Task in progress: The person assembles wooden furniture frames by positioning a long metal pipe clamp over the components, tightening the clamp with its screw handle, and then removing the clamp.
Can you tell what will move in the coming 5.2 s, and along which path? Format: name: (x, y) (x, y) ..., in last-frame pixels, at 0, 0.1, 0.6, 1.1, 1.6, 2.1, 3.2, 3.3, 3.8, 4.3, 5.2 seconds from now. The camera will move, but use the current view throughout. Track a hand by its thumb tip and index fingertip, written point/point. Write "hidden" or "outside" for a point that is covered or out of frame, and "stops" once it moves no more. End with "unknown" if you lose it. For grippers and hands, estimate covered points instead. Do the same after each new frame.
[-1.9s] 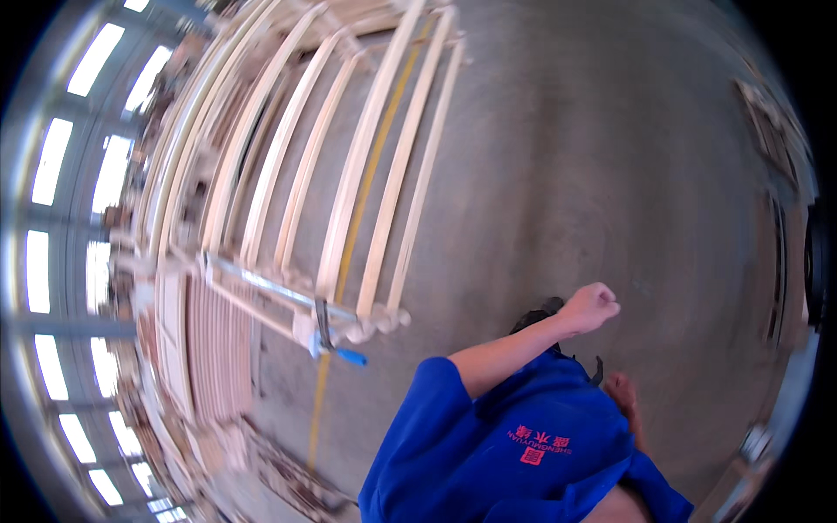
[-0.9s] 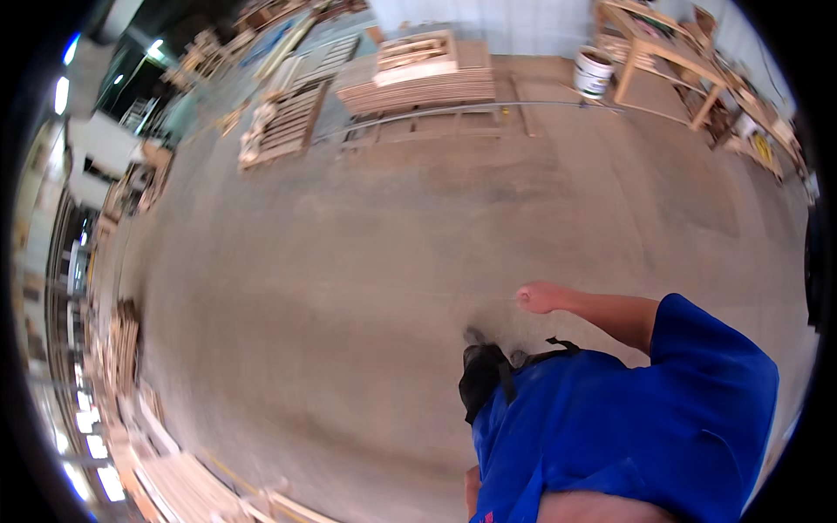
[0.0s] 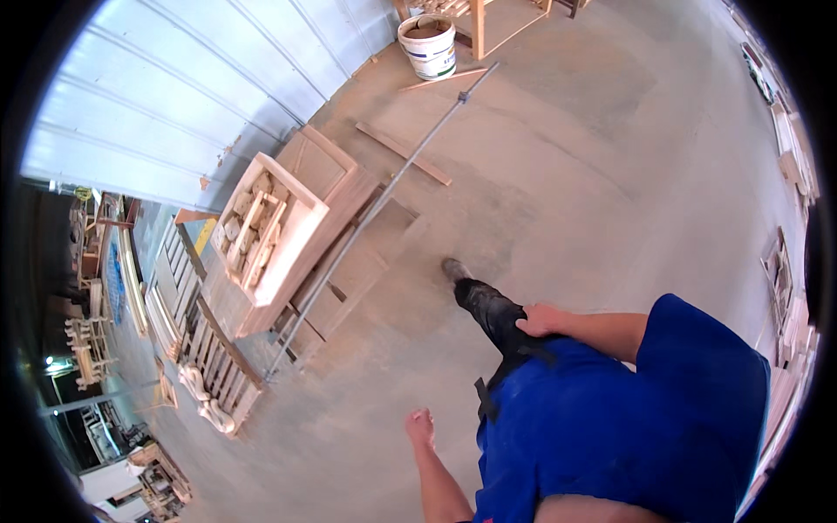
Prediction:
long metal pipe clamp: (370, 213) (370, 213) (370, 213) (390, 207) (355, 339) (338, 420) hidden hidden outside outside outside
left hand: (425, 410)/(426, 411) (412, 394)/(405, 395) (349, 282)/(331, 274) (360, 268)/(353, 273) (371, 331)/(367, 338) (345, 405)/(342, 405) outside outside outside unknown
right hand: (517, 319)/(526, 310) (489, 309)/(502, 301) (465, 315)/(480, 290) (443, 323)/(466, 302) (410, 258)/(404, 269) (348, 289)/(352, 302) unknown

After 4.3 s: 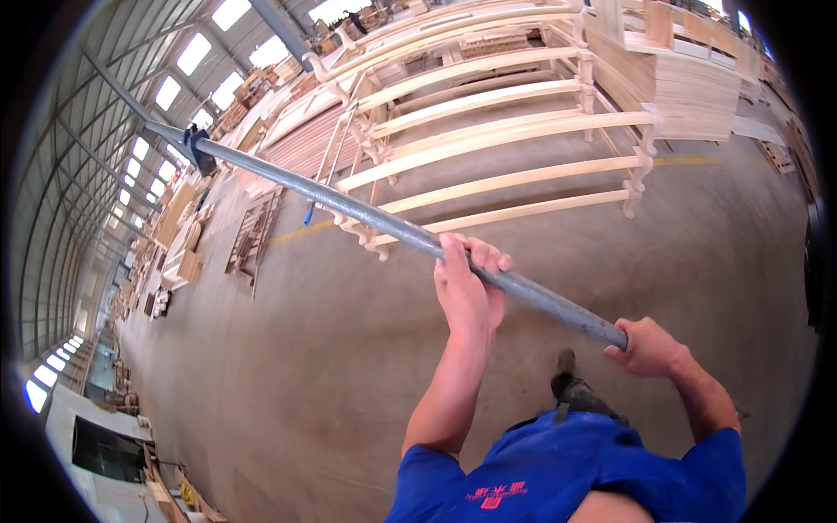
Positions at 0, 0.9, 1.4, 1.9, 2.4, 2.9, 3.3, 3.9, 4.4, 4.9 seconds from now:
long metal pipe clamp: (504, 278) (448, 159) (431, 159) (436, 166) (526, 188) (520, 192) (505, 183) (397, 168) (355, 172) (342, 170)
left hand: (440, 236)/(467, 243) (393, 159)/(404, 157) (381, 163)/(390, 164) (381, 169)/(391, 173) (370, 184)/(381, 189) (370, 187)/(380, 193) (384, 172)/(392, 175) (307, 193)/(312, 198) stops
right hand: (612, 351)/(620, 344) (534, 154)/(537, 149) (495, 141)/(495, 134) (489, 140)/(490, 135) (479, 151)/(482, 151) (474, 153)/(476, 153) (480, 154)/(481, 151) (448, 152)/(459, 149) (394, 170)/(408, 166) (398, 173)/(412, 167)

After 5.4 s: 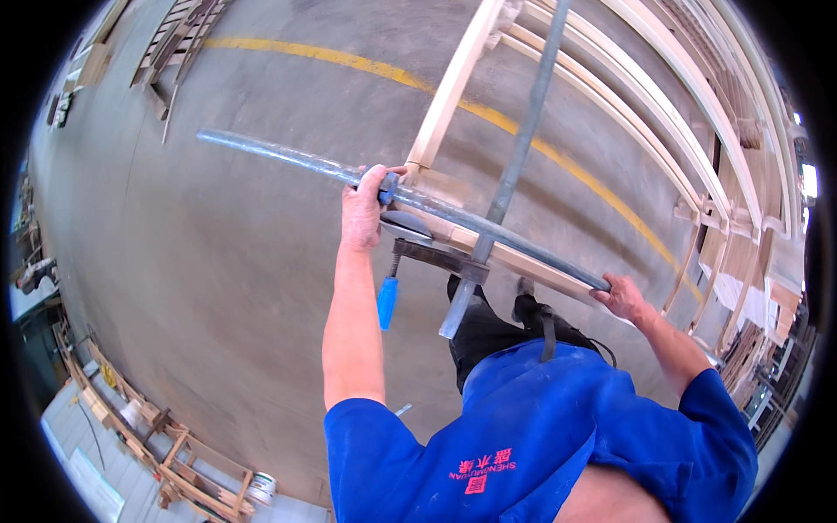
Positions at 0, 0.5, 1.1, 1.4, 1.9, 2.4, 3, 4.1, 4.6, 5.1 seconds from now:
long metal pipe clamp: (565, 267) (575, 273) (569, 269) (585, 284) (665, 327) (699, 349) (703, 338) (711, 360) stops
left hand: (380, 166)/(395, 172) (369, 165)/(397, 170) (360, 161)/(380, 163) (314, 198)/(316, 192) (640, 331)/(655, 316) (688, 354)/(700, 341) (704, 353)/(712, 340) (702, 360)/(713, 346) (706, 360)/(712, 354) (705, 360)/(712, 354)
right hand: (590, 293)/(603, 290) (588, 292)/(598, 289) (584, 292)/(596, 286) (587, 298)/(596, 283) (633, 371)/(644, 361) (639, 402)/(639, 397) (624, 414)/(619, 413) (705, 360)/(710, 350) (701, 351)/(705, 345) (702, 353)/(705, 350)

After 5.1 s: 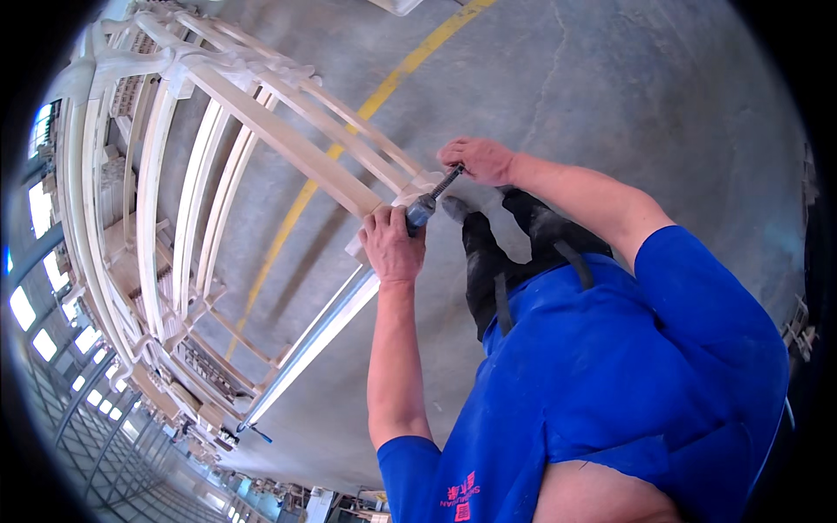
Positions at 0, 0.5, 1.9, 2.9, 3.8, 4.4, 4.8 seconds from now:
long metal pipe clamp: (337, 299) (336, 302) (325, 321) (301, 347) (300, 355) (301, 343) (281, 352)
left hand: (423, 226)/(405, 211) (420, 229)/(405, 216) (426, 222)/(413, 210) (428, 233)/(405, 209) (421, 255)/(365, 223) (420, 244)/(369, 214) (378, 329)/(344, 328)
right hand: (457, 172)/(450, 165) (463, 178)/(460, 174) (443, 151)/(450, 161) (460, 157)/(471, 165) (481, 174)/(476, 155) (451, 131)/(446, 119) (341, 249)/(332, 239)

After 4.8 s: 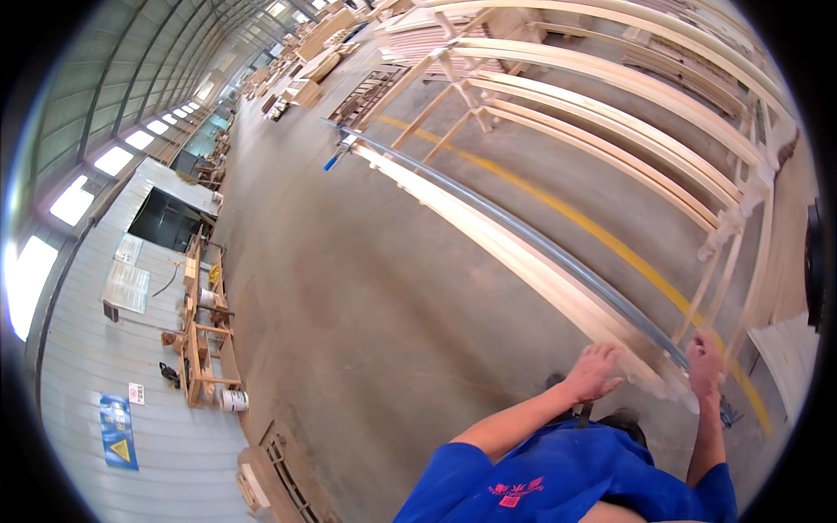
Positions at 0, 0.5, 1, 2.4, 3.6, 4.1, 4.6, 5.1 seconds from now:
long metal pipe clamp: (536, 238) (480, 203) (440, 182) (375, 146) stops
left hand: (617, 381)/(621, 345) (462, 289)/(444, 273) (362, 254)/(353, 258) (356, 150)/(354, 154) stops
right hand: (694, 347)/(696, 336) (525, 245)/(523, 234) (404, 180)/(405, 175) (341, 138)/(355, 137) (342, 141)/(352, 140) (342, 141)/(353, 139) (336, 139)/(349, 138) (344, 136)/(353, 130)

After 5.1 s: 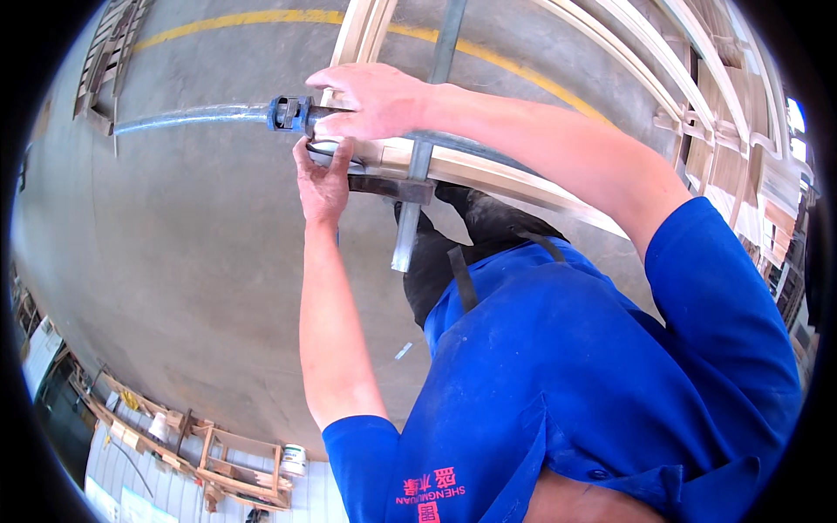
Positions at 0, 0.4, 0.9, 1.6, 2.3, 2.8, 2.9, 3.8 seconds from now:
left hand: (351, 139)/(315, 136) (318, 156)/(313, 139) (295, 130)/(319, 126) (328, 103)/(344, 109) (309, 123)/(328, 125) (273, 107)/(279, 109) (279, 107)/(284, 109) (261, 220)/(277, 212)
right hand: (322, 126)/(316, 84) (475, 217)/(466, 200) (471, 201)/(473, 179) (480, 198)/(473, 179) (480, 202)/(473, 179) (484, 219)/(471, 182) (482, 220)/(470, 182) (459, 194)/(463, 171)

